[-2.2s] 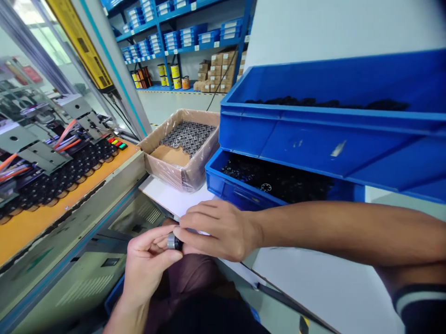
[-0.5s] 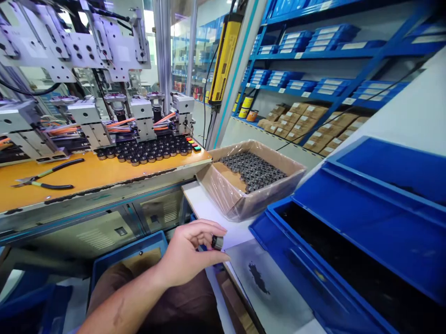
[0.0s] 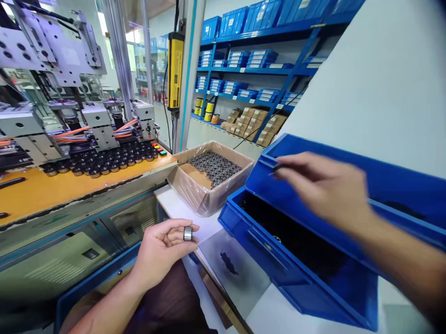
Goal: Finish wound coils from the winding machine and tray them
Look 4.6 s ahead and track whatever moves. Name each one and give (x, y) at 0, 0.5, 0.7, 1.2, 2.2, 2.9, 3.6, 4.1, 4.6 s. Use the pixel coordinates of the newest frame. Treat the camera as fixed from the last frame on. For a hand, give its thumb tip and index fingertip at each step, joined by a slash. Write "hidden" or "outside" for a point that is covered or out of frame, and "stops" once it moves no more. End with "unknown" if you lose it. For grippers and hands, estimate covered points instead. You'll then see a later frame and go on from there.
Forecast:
metal stator core: (188, 234) (205, 239) (206, 242) (210, 248) (217, 246) (64, 181) hidden hidden (174, 216)
black plastic insulator cap: (278, 172) (215, 237) (214, 241) (218, 250) (215, 240) hidden hidden hidden hidden
left hand: (197, 247)/(193, 226) (216, 252)/(210, 230) (217, 257)/(212, 232) (224, 264)/(215, 239) (212, 249)/(212, 231) (68, 184)/(65, 184) (196, 168)/(194, 163) (209, 171)/(205, 169) (179, 220)/(179, 207)
right hand: (282, 168)/(278, 163) (219, 245)/(218, 243) (221, 250)/(215, 249) (219, 261)/(216, 245) (218, 248)/(215, 240) (216, 241)/(207, 232) unknown

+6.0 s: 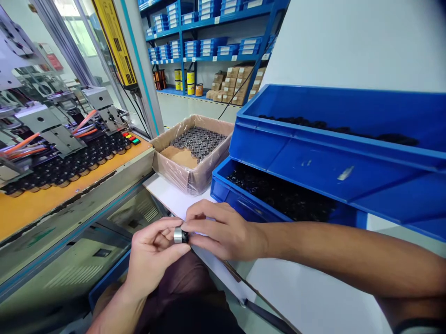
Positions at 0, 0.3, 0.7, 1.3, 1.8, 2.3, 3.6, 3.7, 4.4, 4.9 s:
metal stator core: (178, 236) (180, 237) (178, 238) (177, 238) (179, 239) (181, 236) (181, 238) (178, 239) (134, 272) (78, 323)
black plastic insulator cap: (185, 237) (185, 238) (183, 239) (182, 238) (184, 240) hidden (178, 239) (174, 240) (124, 278) hidden
left hand: (189, 246)/(182, 224) (189, 249)/(182, 225) (189, 249)/(181, 225) (187, 251)/(180, 225) (191, 252)/(183, 225) (194, 245)/(183, 223) (200, 248)/(191, 230) (196, 252)/(188, 232) (139, 292)/(140, 262) outside/(61, 321)
right hand: (189, 236)/(183, 230) (190, 238)/(184, 232) (189, 239)/(184, 230) (189, 242)/(182, 231) (189, 244)/(184, 232) (191, 247)/(181, 231) unknown

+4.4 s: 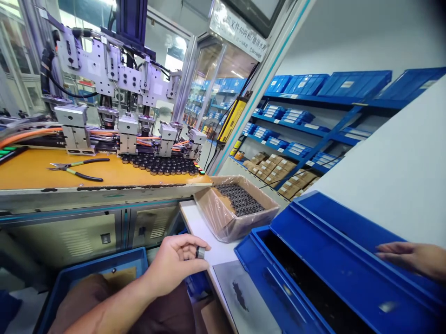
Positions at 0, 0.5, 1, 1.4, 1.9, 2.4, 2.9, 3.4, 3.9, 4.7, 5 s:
metal stator core: (200, 252) (176, 255) (125, 246) (85, 281) (102, 268) (76, 179) (45, 80) (110, 143) (124, 159) hidden hidden
black plastic insulator cap: hidden (224, 244) (128, 239) (91, 275) (106, 263) (78, 177) (43, 70) hidden hidden hidden hidden
cutting pliers with black and yellow handles: (73, 169) (73, 169) (73, 169) (73, 169) (73, 169) (73, 169) (73, 169) (73, 169) (73, 169) (78, 173) (62, 154)
left hand: (212, 266)/(209, 248) (185, 273)/(182, 244) (131, 254)/(129, 234) (100, 289)/(96, 259) (113, 275)/(105, 252) (79, 188)/(76, 173) (38, 77)/(54, 86) (67, 134)/(67, 141) (54, 159)/(53, 172) (63, 176)/(69, 188) (57, 146)/(72, 159)

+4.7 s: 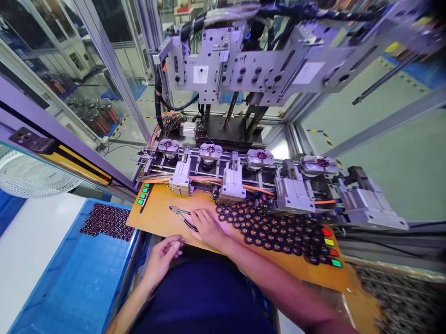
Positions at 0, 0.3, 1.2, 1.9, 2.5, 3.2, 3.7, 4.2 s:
cutting pliers with black and yellow handles: (184, 217) (177, 225) (173, 210) (177, 131) (181, 142) (174, 113) (229, 141) (232, 143)
left hand: (179, 244)/(181, 239) (176, 229)/(182, 222) (169, 227)/(176, 218) (169, 218)/(167, 214) (168, 220)/(169, 218) (166, 217)/(167, 216) (168, 213)/(166, 216) (169, 213)/(167, 209)
right hand: (191, 228)/(188, 215) (185, 236)/(180, 222) (180, 212)/(172, 226) (164, 129)/(168, 133) (167, 142)/(172, 142) (164, 117)/(161, 121) (219, 143)/(223, 145) (217, 145)/(224, 148)

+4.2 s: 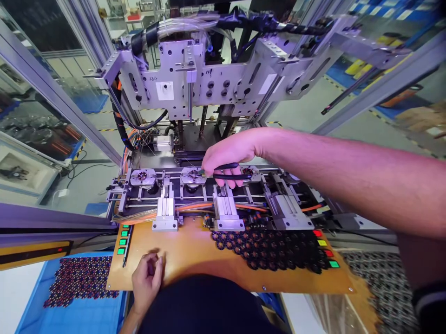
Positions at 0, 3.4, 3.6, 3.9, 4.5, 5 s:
cutting pliers with black and yellow handles: (219, 173) (335, 167) (288, 251) (196, 253) (191, 256) (191, 256)
right hand: (204, 182)/(212, 182) (381, 199)/(331, 177) (346, 314)/(273, 248) (188, 257)/(185, 262) (210, 214)/(204, 204) (190, 188)/(188, 181)

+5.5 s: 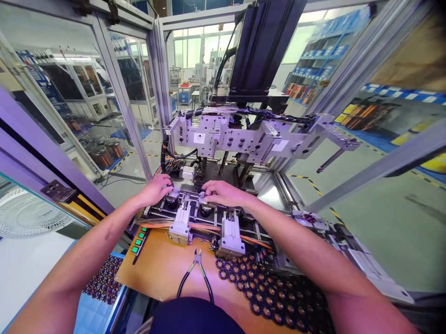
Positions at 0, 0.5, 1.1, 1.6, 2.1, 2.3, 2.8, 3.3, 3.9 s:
copper-wound stator coil: (171, 188) (172, 235) (170, 257) (161, 256) (162, 259) (165, 257) (175, 252) (175, 252) hidden
copper-wound stator coil: (206, 194) (204, 244) (207, 260) (198, 262) (172, 265) (172, 259) (172, 259) (172, 259) hidden
copper-wound stator coil: (256, 205) (256, 205) (256, 205) (256, 205) (256, 205) (256, 205) (254, 201) (256, 200) (229, 241)
copper-wound stator coil: (312, 220) (312, 220) (312, 220) (312, 220) (312, 220) (312, 220) (319, 213) (310, 213) (273, 245)
left hand: (172, 188)/(172, 189) (170, 245)/(167, 240) (176, 266)/(161, 247) (169, 264)/(156, 246) (162, 266)/(157, 255) (172, 252)/(169, 239) (257, 207)/(258, 202) (263, 205)/(261, 204) (232, 250)/(238, 248)
right hand: (203, 198)/(206, 199) (207, 253)/(205, 252) (206, 271)/(216, 250) (198, 272)/(199, 257) (177, 274)/(175, 262) (216, 276)/(211, 267) (326, 219)/(319, 208) (308, 216)/(311, 213) (278, 249)/(282, 255)

